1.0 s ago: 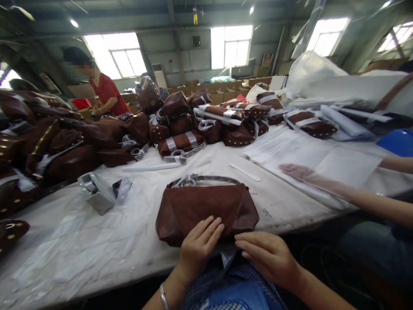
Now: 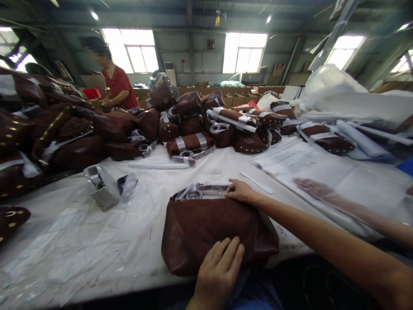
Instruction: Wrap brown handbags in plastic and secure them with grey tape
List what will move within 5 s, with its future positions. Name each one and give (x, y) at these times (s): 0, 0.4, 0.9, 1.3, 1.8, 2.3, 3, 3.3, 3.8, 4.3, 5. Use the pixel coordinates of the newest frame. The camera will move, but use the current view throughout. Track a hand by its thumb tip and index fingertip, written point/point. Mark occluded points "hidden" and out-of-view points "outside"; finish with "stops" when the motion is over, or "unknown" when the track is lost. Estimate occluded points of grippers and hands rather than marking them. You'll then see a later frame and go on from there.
brown leather handbag: (218, 231) (218, 230) (219, 231) (217, 230) (219, 230) (214, 217) (214, 215) (214, 215) (213, 215) (210, 214) (212, 219)
translucent grey plastic strip: hidden hidden (221, 188) (223, 192) (222, 188) (220, 182) (229, 188) (231, 194) (231, 196) (240, 212) (233, 233)
left hand: (236, 261)/(243, 246) (237, 261)/(243, 246) (236, 261)/(243, 246) (236, 260)/(243, 245) (237, 263)/(243, 246) (225, 241)/(232, 230) stops
right hand: (227, 196)/(226, 195) (230, 191)/(229, 192) (216, 194)/(220, 195) (229, 193)/(231, 193) (222, 184)/(224, 186) (226, 182)/(218, 171) (237, 189)/(232, 175) (230, 185)/(228, 184) (234, 196)/(227, 181) (259, 230)/(265, 206) (283, 275)/(273, 263)

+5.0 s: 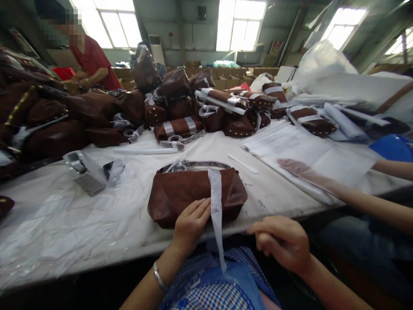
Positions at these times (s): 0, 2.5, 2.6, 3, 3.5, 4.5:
translucent grey plastic strip: (216, 207) hidden (222, 194) (222, 198) (214, 186) (225, 200)
long white wrapped roll: (146, 151) (146, 151) (146, 151) (146, 151) (147, 151) (203, 130)

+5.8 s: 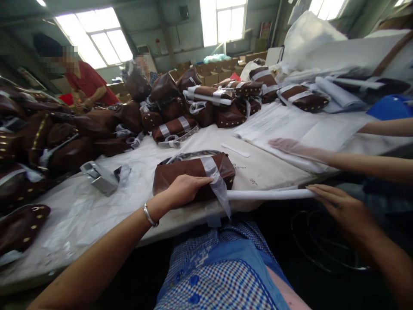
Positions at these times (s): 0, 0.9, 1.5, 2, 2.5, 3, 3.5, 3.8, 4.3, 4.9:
brown leather handbag: (194, 177) (195, 174) (191, 174) (195, 175) (190, 174) (192, 174) (196, 173) (195, 174) (195, 169) (195, 169)
translucent grey plastic strip: (217, 183) (211, 173) (213, 176) (214, 176) (212, 172) (213, 175) (215, 170) (215, 173) (215, 169) (215, 173)
long white wrapped roll: (255, 195) (192, 197) (195, 193) (199, 195) (197, 184) stops
left hand: (196, 186)/(213, 179) (208, 200)/(214, 182) (204, 193)/(212, 183) (211, 194)/(218, 184) (211, 194)/(219, 183) (211, 193)/(218, 183) (213, 192)/(219, 182) (212, 192)/(220, 183) (209, 186)/(219, 175) (207, 186)/(218, 176)
right hand: (319, 196)/(308, 188) (240, 190)/(231, 183) (230, 186)/(220, 179) (230, 186)/(220, 181) (217, 164)/(210, 154) (192, 155)/(197, 161) unknown

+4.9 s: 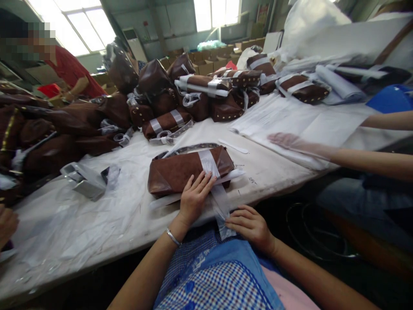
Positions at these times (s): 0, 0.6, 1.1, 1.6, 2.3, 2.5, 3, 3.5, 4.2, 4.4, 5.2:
right hand: (235, 226)/(227, 226) (203, 162)/(200, 149) (199, 152)/(205, 156) (234, 184)/(221, 175) (225, 198)/(217, 200) (228, 204)/(218, 204) (222, 198)/(223, 185) (231, 197)/(221, 187) (222, 196)/(215, 195) (223, 196)/(216, 195) (220, 188)/(215, 182)

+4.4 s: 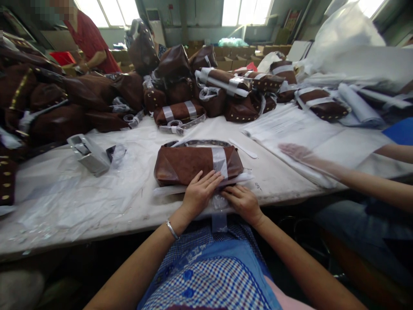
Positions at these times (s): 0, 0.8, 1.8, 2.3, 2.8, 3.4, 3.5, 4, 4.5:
left hand: (214, 187)/(224, 177) (215, 187)/(223, 178) (214, 188)/(224, 180) (212, 188)/(223, 180) (212, 189)/(222, 181) (212, 195)/(220, 186) (214, 194)/(219, 185) (215, 188)/(220, 184) (213, 191)/(219, 187)
right hand: (227, 195)/(221, 193) (227, 188)/(224, 180) (228, 219)/(218, 214) (231, 222)/(222, 220) (235, 201)/(225, 200) (236, 201)/(227, 199) (238, 207)/(227, 205) (237, 212)/(225, 210) (232, 179)/(224, 176)

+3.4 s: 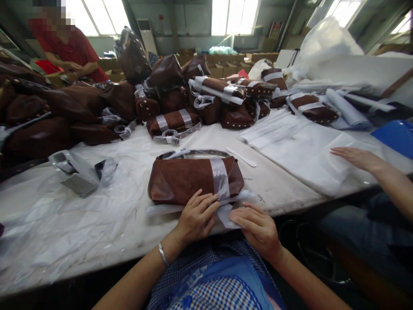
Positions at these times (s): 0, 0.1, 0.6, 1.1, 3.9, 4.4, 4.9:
brown leather handbag: (195, 179) (195, 179) (196, 180) (195, 180) (171, 176) (187, 181) (190, 179)
translucent grey plastic strip: (221, 183) (220, 184) (221, 184) (221, 179) (177, 171) (210, 196) (213, 173)
long white wrapped roll: (199, 204) (200, 204) (200, 204) (197, 206) (155, 216) (189, 205) (192, 206)
small piece of clear tape: hidden hidden hidden hidden (60, 194) (82, 194) (218, 187)
left hand: (214, 215)/(222, 204) (216, 212)/(220, 203) (216, 205)/(221, 200) (214, 209)/(221, 204) (84, 214)/(73, 220) (205, 201)/(207, 189) (211, 200)/(220, 188)
right hand: (241, 221)/(231, 220) (243, 227)/(232, 227) (243, 234)/(230, 233) (234, 196)/(226, 194) (56, 188)/(61, 196) (84, 193)/(89, 190) (221, 184)/(225, 184)

